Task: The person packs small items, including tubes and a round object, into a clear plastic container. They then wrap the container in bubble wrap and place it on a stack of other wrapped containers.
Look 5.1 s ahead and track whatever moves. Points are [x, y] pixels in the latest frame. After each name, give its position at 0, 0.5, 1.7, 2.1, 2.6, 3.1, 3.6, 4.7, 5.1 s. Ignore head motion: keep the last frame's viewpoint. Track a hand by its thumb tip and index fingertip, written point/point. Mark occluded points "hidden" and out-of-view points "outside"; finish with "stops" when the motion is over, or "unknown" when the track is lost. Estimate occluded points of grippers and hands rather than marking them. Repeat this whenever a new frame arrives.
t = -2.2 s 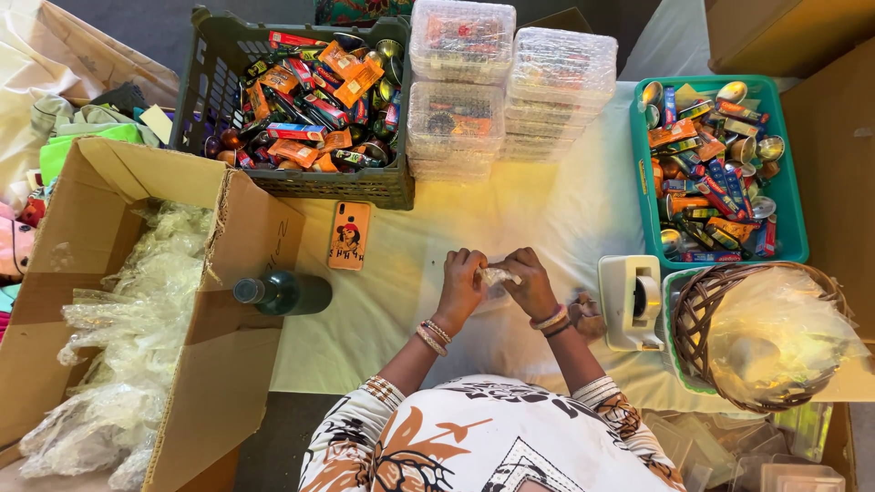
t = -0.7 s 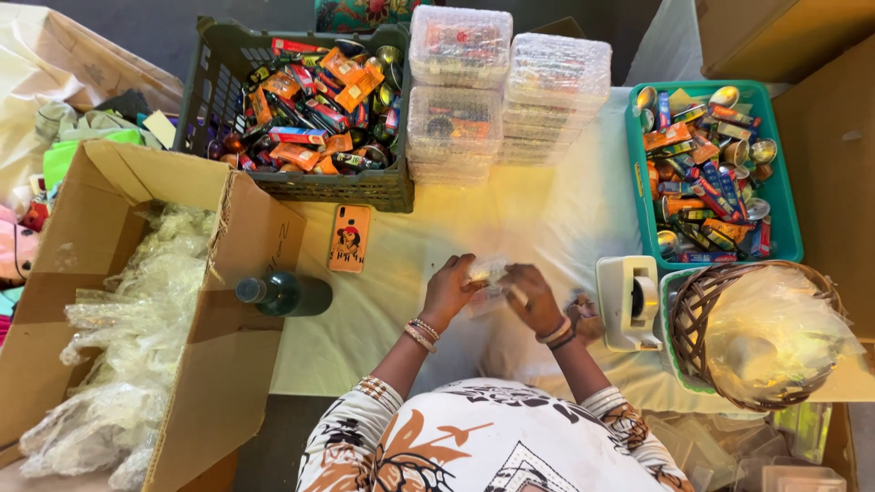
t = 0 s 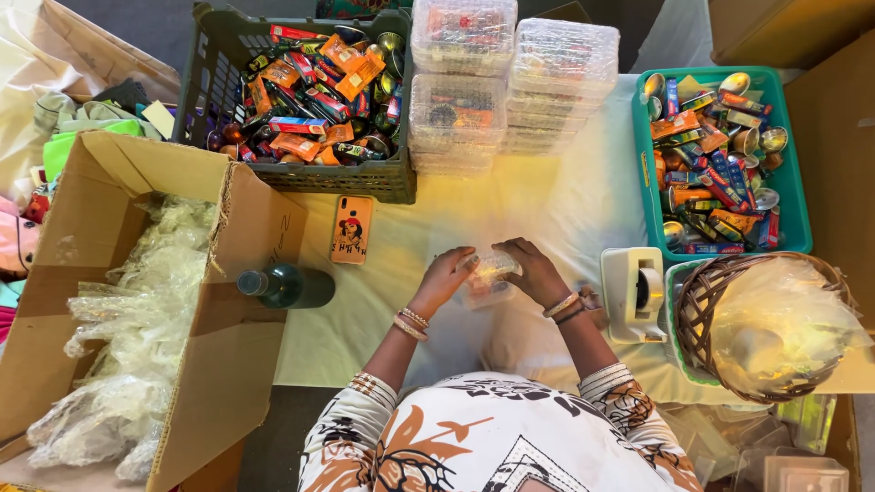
bubble-wrapped clear plastic container: [489, 276] [492, 275] [495, 271] [497, 270] [500, 271] [498, 269] [502, 254] [494, 256] [491, 254]
left hand: [477, 262]/[471, 248] [488, 274]/[483, 254] [487, 280]/[481, 257] [487, 280]/[481, 256] [487, 284]/[483, 256] [495, 278]/[483, 254] [501, 264]/[488, 238] [496, 261]/[486, 238] [490, 262]/[481, 238]
right hand: [500, 278]/[494, 247] [499, 279]/[496, 248] [499, 284]/[495, 248] [514, 278]/[523, 245] [504, 278]/[511, 247] [503, 277]/[510, 245] [506, 265]/[514, 231] [648, 327]/[650, 328] [637, 329]/[640, 328]

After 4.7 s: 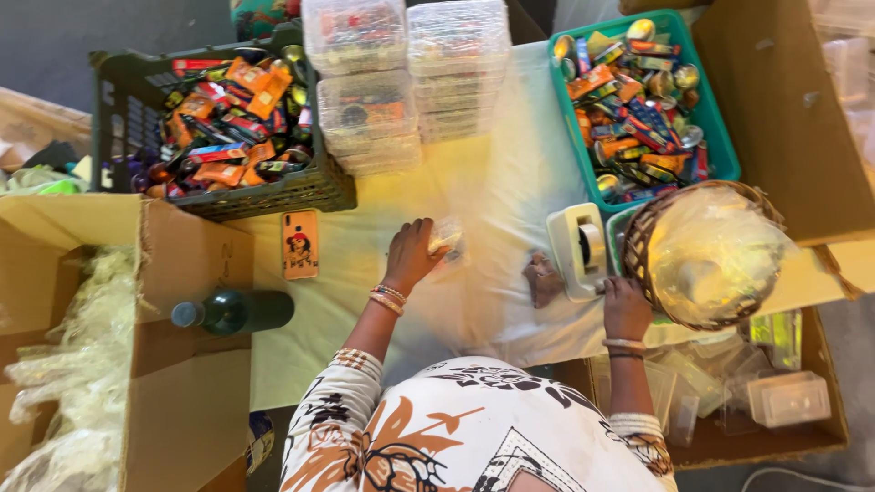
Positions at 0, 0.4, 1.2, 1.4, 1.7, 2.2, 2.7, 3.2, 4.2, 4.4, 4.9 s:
right hand: [608, 279]/[611, 279] [597, 283]/[600, 282] [603, 297]/[605, 297] [602, 298]/[602, 300] [525, 307]/[529, 308] [454, 251]/[457, 246] [451, 249]/[464, 245] [455, 252]/[462, 224] [450, 249]/[452, 216] [444, 249]/[445, 219] [440, 279]/[455, 231]

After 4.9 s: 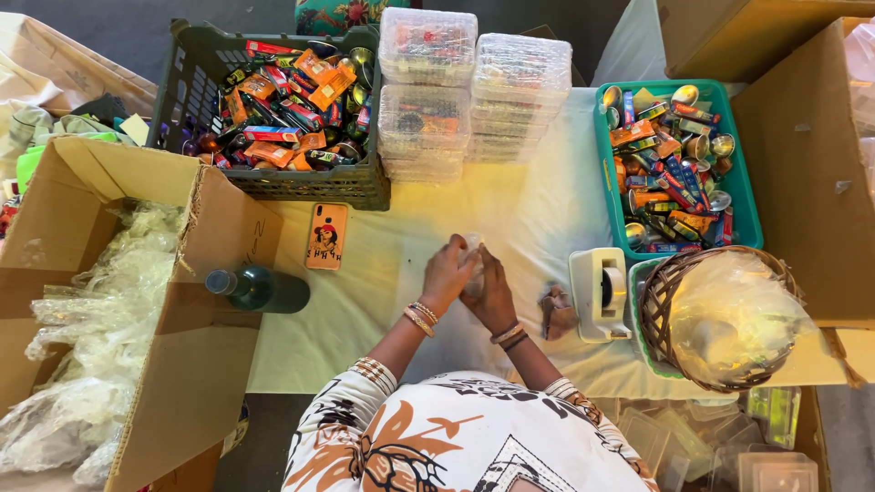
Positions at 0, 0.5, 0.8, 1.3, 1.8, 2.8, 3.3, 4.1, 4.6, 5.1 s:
bubble-wrapped clear plastic container: [472, 267] [487, 281] [483, 284] [480, 299] [478, 232] [455, 112] stops
brown wiping cloth: [558, 312] [558, 312] [558, 312] [558, 312] [558, 312] hidden hidden [578, 322] [577, 300] [565, 310]
left hand: [477, 254]/[463, 244] [475, 279]/[475, 269] [478, 286]/[470, 270] [475, 291]/[468, 272] [414, 230]/[416, 208] [419, 116]/[412, 105] [421, 120]/[396, 102] [320, 152]/[291, 137] [362, 108]/[351, 81] [385, 95]/[391, 79]
right hand: [460, 289]/[483, 245] [517, 270]/[522, 244] [508, 259]/[516, 240] [508, 265]/[505, 269] [526, 205]/[509, 209] [504, 114]/[497, 129] [480, 122]/[493, 110] [547, 337]/[550, 314] [558, 292]/[565, 276] [568, 323]/[558, 303]

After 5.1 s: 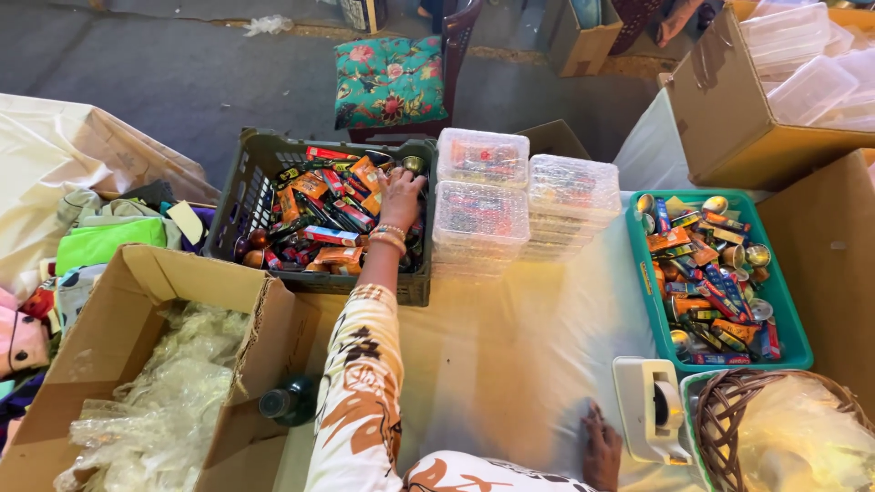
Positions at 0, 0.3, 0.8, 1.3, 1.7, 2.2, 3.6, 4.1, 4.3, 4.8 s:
brown wiping cloth: [593, 429] [553, 421] [477, 418] [496, 386] [497, 415] [505, 425] [534, 424] [540, 406] [522, 403] [539, 429]
small round dark-and-gold pot: hidden [410, 226] [458, 371] [486, 384] [480, 377] [488, 378] [456, 361] stops
red and blue tube: hidden hidden hidden hidden hidden hidden hidden [433, 305] [478, 368] [487, 378]
left hand: [416, 196]/[424, 182] [422, 238]/[409, 220] [476, 372]/[457, 336] [488, 411]/[483, 394] [482, 377]/[487, 371] [472, 369]/[492, 372] [416, 240]/[422, 217] [423, 321]/[412, 304] [471, 377]/[463, 358] [475, 393]/[465, 377]
right hand: [593, 437]/[583, 416] [546, 418]/[547, 403] [467, 383]/[456, 355] [513, 369]/[492, 357] [495, 395]/[494, 371] [507, 394]/[498, 366] [564, 406]/[553, 396] [569, 382]/[559, 370] [527, 379]/[516, 369] [548, 370]/[521, 381]

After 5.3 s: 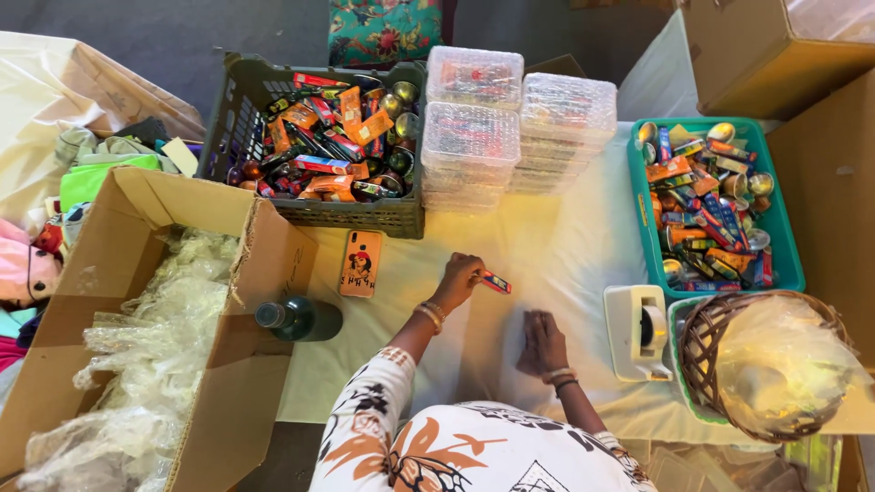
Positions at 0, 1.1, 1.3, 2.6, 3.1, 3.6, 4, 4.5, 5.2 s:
brown wiping cloth: [532, 346] [538, 353] [533, 355] [484, 329] [520, 360] [524, 355] [520, 354] [519, 354] [524, 329]
black and yellow tube: hidden [383, 167] [383, 176] [484, 288] [476, 297] stops
left hand: [479, 275]/[479, 273] [389, 176]/[384, 158] [406, 182]/[389, 168] [482, 275]/[487, 276] [476, 284]/[469, 275] [457, 264]/[461, 255] [367, 179]/[363, 175] [372, 181]/[368, 180] [409, 220]/[406, 226]
right hand: [535, 318]/[532, 314] [544, 329]/[546, 326] [543, 330]/[539, 330] [503, 296]/[492, 282] [522, 336]/[524, 332] [536, 323]/[526, 327] [534, 324]/[529, 328] [531, 327]/[526, 330] [555, 313]/[545, 312]

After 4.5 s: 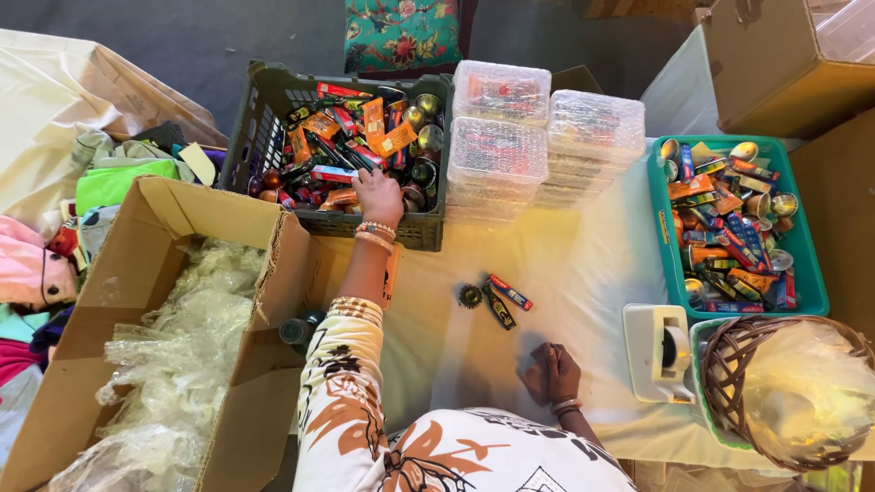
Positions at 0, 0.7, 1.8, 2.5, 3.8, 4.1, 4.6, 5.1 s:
brown wiping cloth: [537, 374] [542, 348] [509, 356] [583, 373] [593, 327] [593, 327] hidden hidden
small orange packet: hidden [451, 255] [507, 333] [512, 290] [521, 290] stops
small clear plastic bag: hidden hidden hidden hidden hidden [730, 361] [714, 355] [634, 364]
whitish tape roll: hidden hidden hidden hidden [793, 405] [840, 424] [800, 412] [834, 444]
left hand: [390, 194]/[386, 192] [433, 239]/[430, 245] [488, 312]/[498, 303] [501, 277]/[510, 260] [734, 372]/[754, 356] [725, 366]/[721, 359] [708, 325]/[701, 324] [615, 341]/[615, 334]
right hand: [550, 346]/[544, 348] [574, 332]/[563, 331] [513, 338]/[519, 327] [576, 372]/[586, 358] [719, 383]/[766, 380] [763, 393]/[806, 401] [731, 393]/[780, 380] [687, 364]/[648, 335]

